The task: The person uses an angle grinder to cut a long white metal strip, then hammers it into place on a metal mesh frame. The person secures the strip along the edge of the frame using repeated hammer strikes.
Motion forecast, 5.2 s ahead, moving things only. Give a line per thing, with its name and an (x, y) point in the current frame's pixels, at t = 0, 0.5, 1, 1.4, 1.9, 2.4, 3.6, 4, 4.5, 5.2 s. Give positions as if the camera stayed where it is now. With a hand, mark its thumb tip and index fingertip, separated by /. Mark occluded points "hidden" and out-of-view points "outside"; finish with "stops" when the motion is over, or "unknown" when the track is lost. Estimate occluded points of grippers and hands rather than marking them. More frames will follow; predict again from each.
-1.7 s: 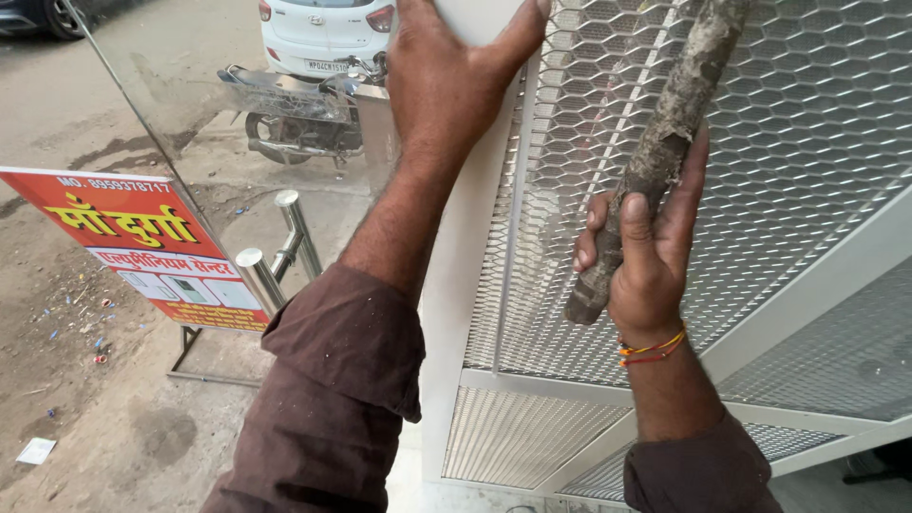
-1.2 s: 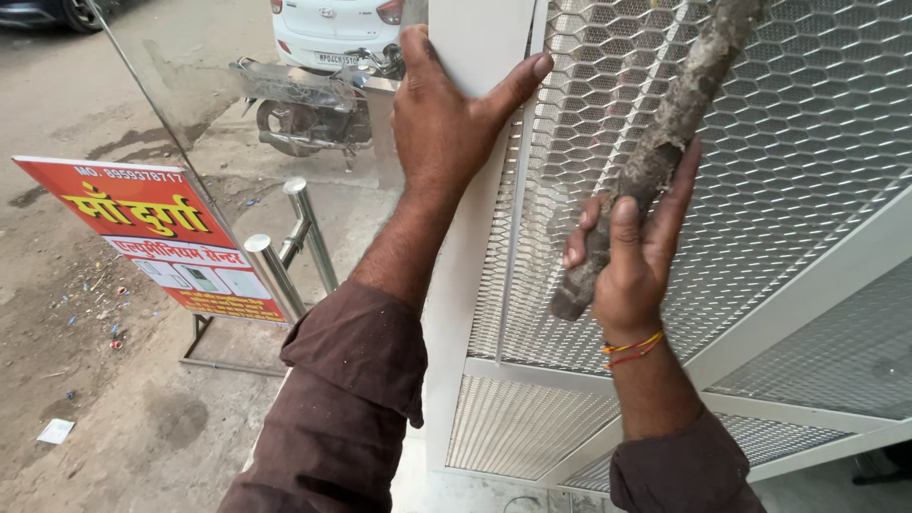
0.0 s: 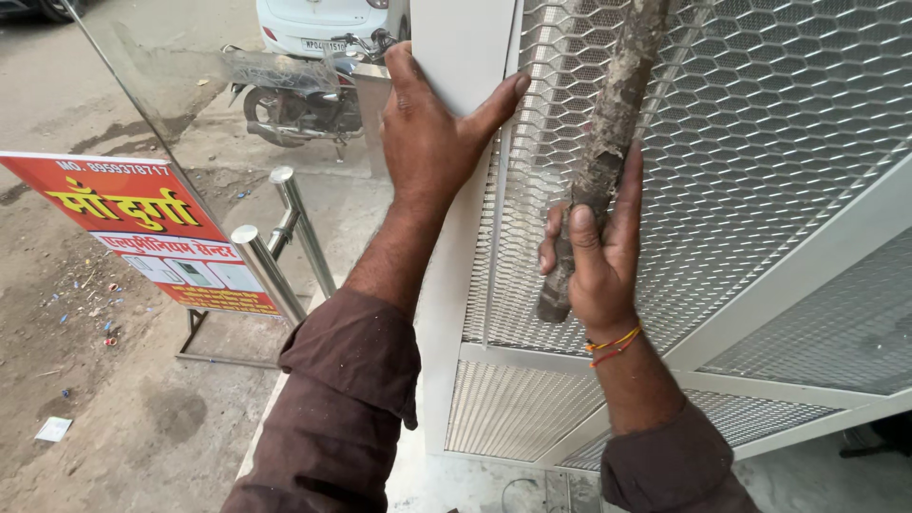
wooden-handled hammer: (616, 121) (570, 137) (562, 158) (623, 143) (597, 161) (619, 161) (638, 185) (674, 194) (572, 200) (638, 173)
left hand: (521, 89)/(424, 51) (514, 91)/(423, 54) (506, 98)/(417, 58) (532, 133)/(450, 98) (541, 121)/(460, 83) (534, 120)/(455, 81) (533, 163)/(462, 134) stops
right hand: (578, 213)/(624, 151) (556, 237)/(596, 169) (549, 254)/(585, 189) (585, 227)/(572, 211) (586, 241)/(573, 223) (582, 245)/(572, 227) (579, 266)/(572, 249) (584, 276)/(578, 259) (551, 270)/(547, 256) (580, 247)/(566, 238)

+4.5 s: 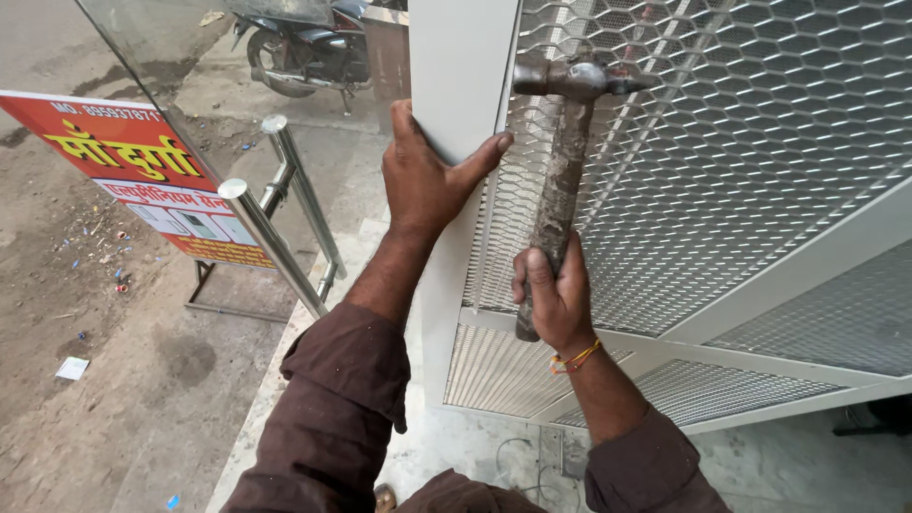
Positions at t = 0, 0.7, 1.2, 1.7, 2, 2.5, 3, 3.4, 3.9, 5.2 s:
wooden-handled hammer: (563, 178) (633, 150) (579, 185) (560, 190) (615, 183) (549, 206) (558, 208) (552, 210) (582, 205) (578, 233)
left hand: (511, 143)/(440, 109) (516, 142)/(441, 106) (505, 144)/(433, 109) (509, 145)/(430, 103) (516, 154)/(438, 108) (509, 157)/(432, 111) (505, 156)/(431, 111) (511, 174)/(431, 125) (514, 179)/(442, 132) (515, 168)/(437, 118)
right hand: (539, 253)/(536, 237) (569, 230)/(555, 219) (556, 256)/(545, 246) (541, 254)/(533, 250) (567, 249)/(555, 243) (542, 260)/(533, 261) (535, 265)/(531, 266) (534, 262)/(530, 259) (554, 264)/(549, 259) (552, 284)/(545, 282)

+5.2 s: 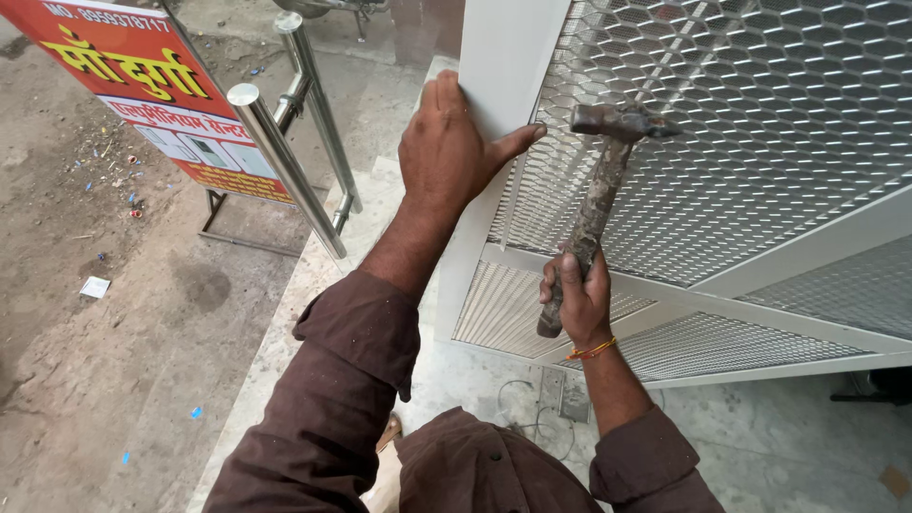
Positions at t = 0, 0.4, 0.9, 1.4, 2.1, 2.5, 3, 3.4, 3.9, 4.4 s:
wooden-handled hammer: (598, 202) (555, 244) (567, 242) (555, 242) (556, 253) (595, 256) (508, 274) (552, 300) (534, 444) (476, 445)
left hand: (536, 132)/(454, 76) (536, 111)/(443, 24) (528, 113)/(438, 41) (532, 110)/(445, 36) (541, 117)/(459, 51) (538, 140)/(467, 85) (535, 144)/(462, 86) (534, 147)/(462, 87) (536, 148)/(521, 82) (506, 239)/(533, 246)
right hand: (569, 254)/(562, 252) (539, 291)/(534, 288) (541, 288)/(536, 287) (542, 287)/(536, 286) (535, 296)/(527, 293) (548, 291)/(541, 289) (501, 314)/(501, 315) (527, 334)/(521, 333) (527, 445)/(519, 428) (478, 456)/(470, 456)

